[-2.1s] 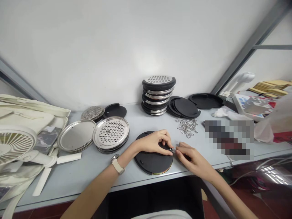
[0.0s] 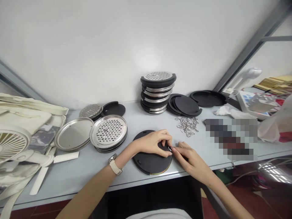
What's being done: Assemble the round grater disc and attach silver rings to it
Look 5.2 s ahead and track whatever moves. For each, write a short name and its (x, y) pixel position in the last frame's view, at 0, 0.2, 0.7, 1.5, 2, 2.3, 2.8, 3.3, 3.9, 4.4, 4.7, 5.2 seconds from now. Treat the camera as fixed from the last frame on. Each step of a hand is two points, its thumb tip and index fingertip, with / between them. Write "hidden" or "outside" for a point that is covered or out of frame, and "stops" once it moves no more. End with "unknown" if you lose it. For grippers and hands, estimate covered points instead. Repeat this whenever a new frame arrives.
left hand: (170, 157)/(170, 150) (171, 157)/(171, 149) (171, 157)/(172, 149) (171, 156)/(173, 151) (171, 155)/(176, 146) (171, 156)/(177, 146) (170, 157)/(177, 147) (171, 158)/(177, 148) (170, 159)/(176, 149) (170, 159)/(176, 149) (170, 159)/(175, 151) (169, 159)/(175, 153)
right hand: (173, 150)/(179, 162) (174, 151)/(178, 162) (174, 151)/(178, 163) (174, 151)/(179, 162) (174, 150)/(183, 161) (173, 150)/(183, 161) (174, 152)/(183, 163) (174, 153)/(182, 164) (174, 153)/(182, 165) (174, 153)/(182, 165) (173, 154)/(181, 166) (173, 157)/(182, 170)

